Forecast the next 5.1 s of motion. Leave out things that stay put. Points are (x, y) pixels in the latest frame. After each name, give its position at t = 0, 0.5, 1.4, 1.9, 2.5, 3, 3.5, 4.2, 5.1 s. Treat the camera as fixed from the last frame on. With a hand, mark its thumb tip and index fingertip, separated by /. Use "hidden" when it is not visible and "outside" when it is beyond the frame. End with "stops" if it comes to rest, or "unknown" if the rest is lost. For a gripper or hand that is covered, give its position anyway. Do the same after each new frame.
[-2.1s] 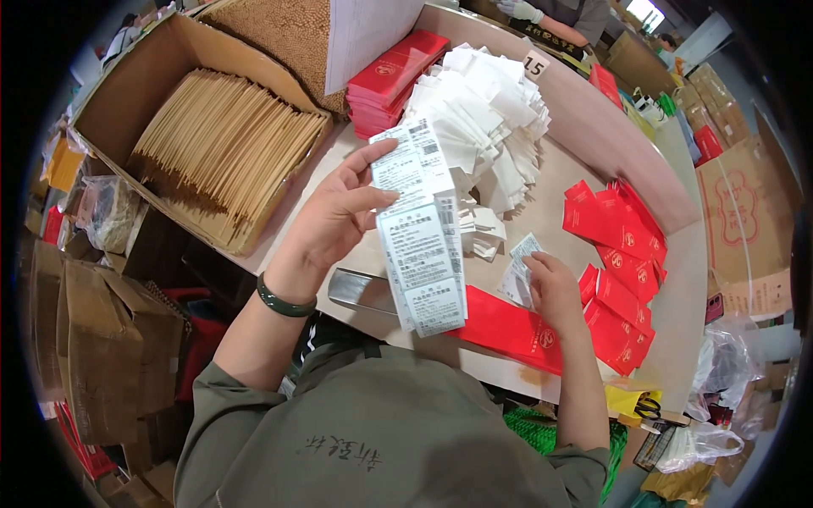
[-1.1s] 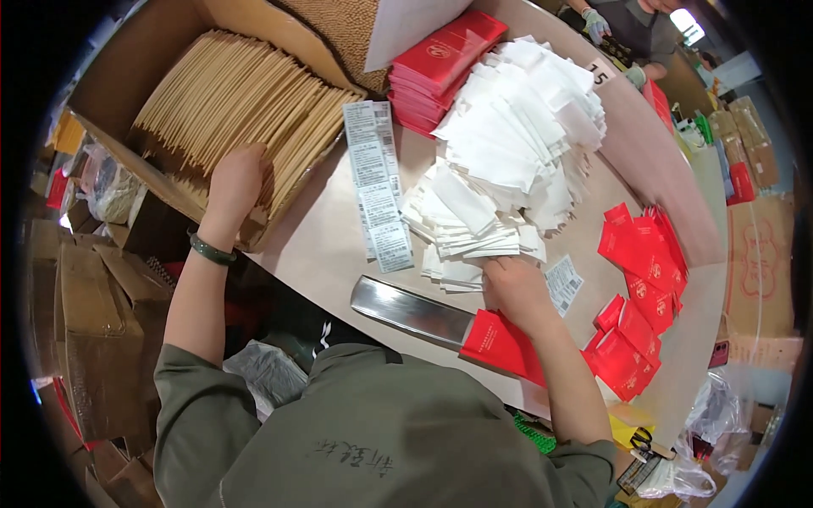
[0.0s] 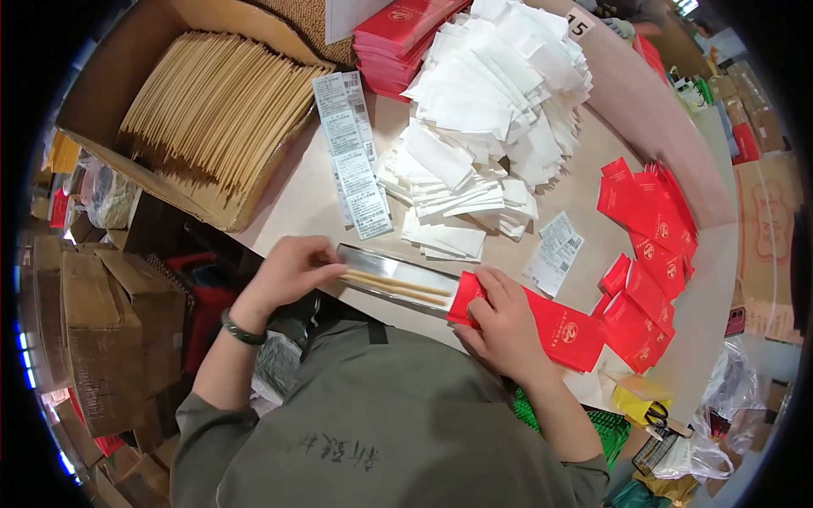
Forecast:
shiny metal guide scoop: (396, 276) (396, 276) (431, 268) (412, 300) (410, 278) stops
pair of wooden chopsticks: hidden hidden hidden hidden hidden hidden hidden (415, 159) (397, 185)
red paper sleeve: hidden hidden (548, 329) (537, 326) (570, 345) stops
folded white napkin: hidden hidden hidden hidden hidden hidden (441, 208) (434, 208) (416, 231)
left hand: (351, 272)/(344, 270) (446, 315)/(451, 279) (391, 296)/(390, 265) (371, 317)/(398, 273) (240, 158)/(237, 158) (254, 151)/(251, 145) (313, 185)/(309, 169) (347, 214)/(341, 202) (329, 218)/(337, 225)
right hand: (459, 324)/(475, 309) (448, 314)/(460, 290) (466, 300)/(486, 305) (452, 300)/(464, 308) (452, 184)/(455, 177) (444, 195)/(451, 189) (404, 243)/(405, 234) (383, 253)/(391, 244) (391, 269)/(397, 259)

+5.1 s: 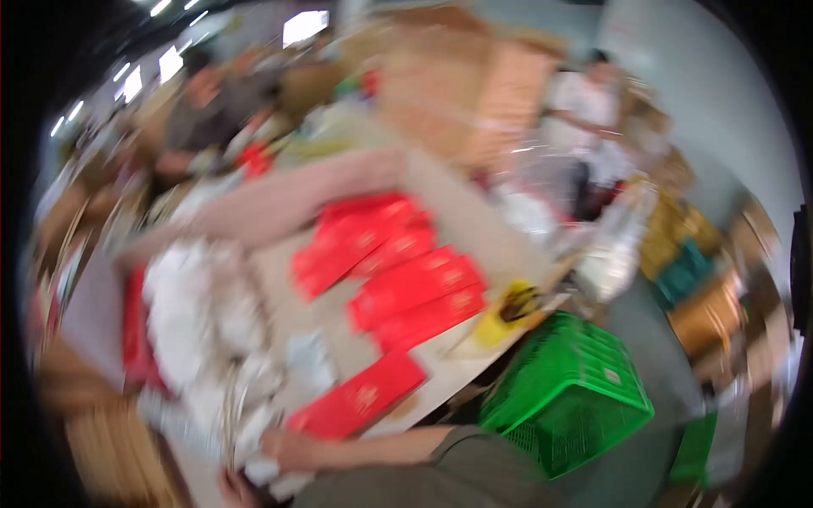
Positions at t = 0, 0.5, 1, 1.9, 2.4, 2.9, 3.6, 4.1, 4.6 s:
shiny metal guide scoop: (235, 462) (235, 462) (235, 462) (267, 422) (284, 465) (259, 468) (259, 468) (259, 468) (277, 464)
pair of wooden chopsticks: (232, 417) (268, 470) hidden hidden hidden hidden hidden hidden hidden
pair of wooden chopsticks: hidden hidden hidden hidden hidden hidden (206, 442) (280, 450) hidden
red paper sleeve: hidden hidden hidden (374, 388) (299, 418) (265, 442) (265, 442) (287, 427) (300, 407)
folded white napkin: (259, 432) (273, 456) hidden hidden hidden hidden hidden hidden hidden
left hand: (224, 467)/(232, 467) (240, 486)/(238, 486) (278, 454)/(272, 443) (280, 463)/(266, 450) (294, 481)/(271, 447) (154, 469)/(148, 465) (216, 484)/(216, 478) (272, 461)/(264, 454) (281, 477)/(259, 450)
right hand: (276, 462)/(271, 454) (323, 460)/(314, 442) (293, 461)/(287, 450) (299, 439)/(304, 429) (310, 437)/(319, 433) (279, 405)/(282, 401) (293, 462)/(290, 454) (307, 460)/(296, 443) (313, 452)/(305, 440)

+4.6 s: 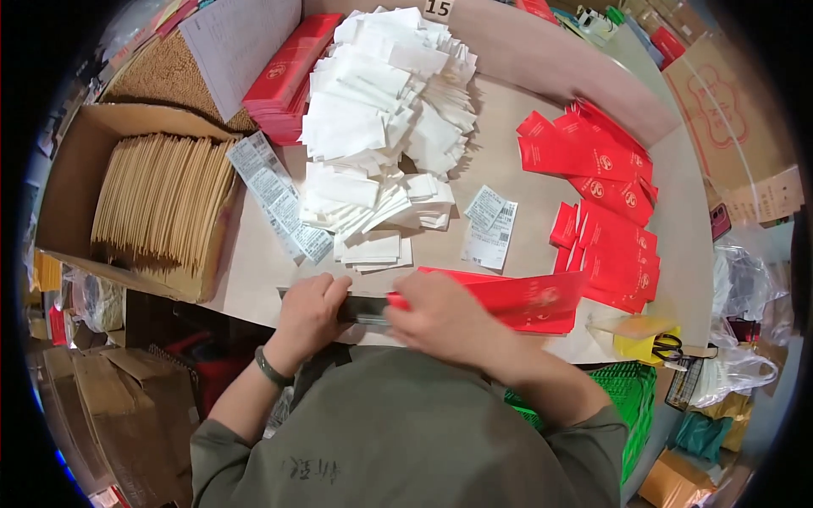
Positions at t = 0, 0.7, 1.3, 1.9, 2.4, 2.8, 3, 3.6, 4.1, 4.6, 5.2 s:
small printed label slips: (489, 229) (489, 229) (489, 229) (489, 229) (489, 229) (489, 229) (489, 229) (489, 229) (486, 229) (457, 230) (370, 285)
shiny metal guide scoop: (358, 309) (368, 294) (337, 298) (337, 298) (337, 298) (363, 302) (362, 268) (366, 293) (369, 298) (284, 312) (284, 312)
pair of wooden chopsticks: hidden hidden hidden (207, 214) (357, 289) hidden hidden hidden hidden hidden hidden
red paper sleeve: hidden (508, 302) (464, 307) (494, 301) (486, 307) (489, 307) hidden hidden hidden hidden hidden
red paper sleeve: hidden hidden hidden hidden hidden hidden (491, 299) (501, 300) (440, 300) stops
left hand: (346, 320)/(348, 281) (352, 323)/(350, 283) (199, 231)/(193, 225) (211, 259)/(212, 252) (346, 297)/(343, 285) (354, 322)/(350, 270) (346, 323)/(339, 288) (344, 327)/(341, 289) (357, 320)/(355, 274) (355, 281)/(355, 258) (354, 266)/(360, 250)
right hand: (412, 322)/(417, 306) (421, 292)/(439, 301) (395, 246)/(399, 243) (404, 322)/(411, 305) (401, 322)/(403, 298) (412, 323)/(401, 304) (520, 263)/(527, 256) (419, 298)/(433, 299) (491, 207)/(510, 215) (472, 198)/(478, 191) (388, 245)/(392, 228)

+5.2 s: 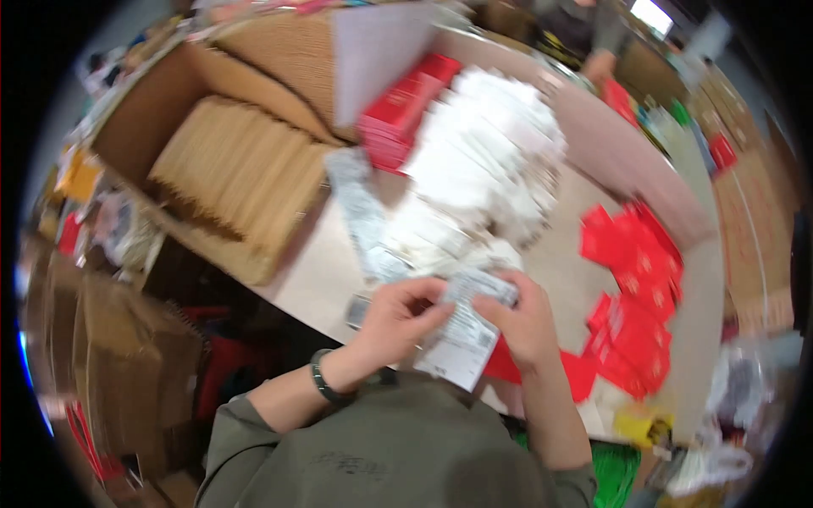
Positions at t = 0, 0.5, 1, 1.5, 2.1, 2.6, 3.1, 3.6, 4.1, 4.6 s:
long printed label strips: (360, 213) (360, 213) (360, 213) (360, 213) (360, 213) (360, 213) (384, 221) (354, 197) (376, 215) (418, 274)
small printed label slips: (464, 329) (92, 188) (109, 140) (119, 112) hidden hidden hidden hidden hidden hidden
left hand: (453, 308)/(460, 296) (88, 197)/(87, 190) (101, 158)/(102, 144) (117, 127)/(112, 115) (125, 129)/(105, 131) (119, 136)/(108, 118) (240, 165)/(230, 123) (337, 202)/(340, 184) (366, 204)/(362, 188) (343, 215)/(344, 191)
right hand: (485, 300)/(490, 286) (510, 290)/(512, 297) (492, 287)/(494, 297) (489, 287)/(488, 294) (473, 301)/(479, 305) (433, 287)/(442, 288) (389, 216)/(413, 199) (361, 220)/(361, 202) (413, 279)/(409, 275) (466, 309)/(461, 309)

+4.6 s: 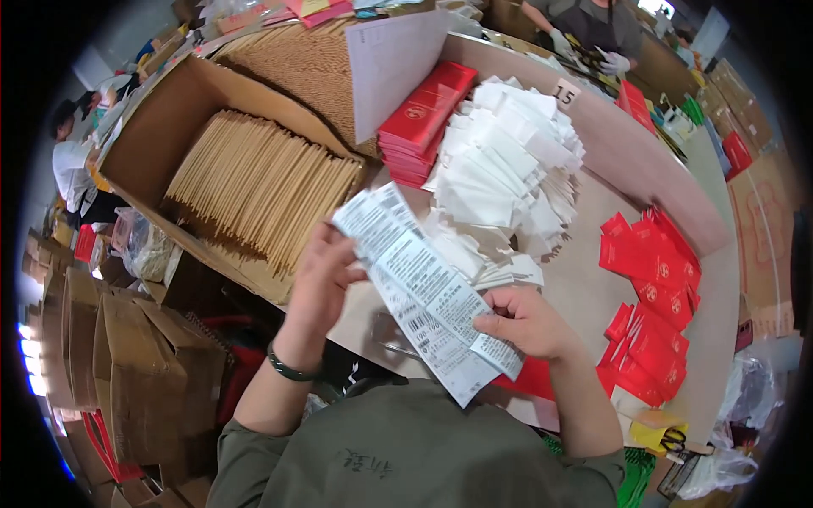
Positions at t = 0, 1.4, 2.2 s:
long printed label strips: (426, 292) (438, 365) (420, 347)
left hand: (347, 237)/(346, 211) (470, 349)/(468, 343) (427, 305)/(423, 309)
right hand: (476, 322)/(471, 321) (480, 353)/(481, 348) (477, 351)/(485, 347)

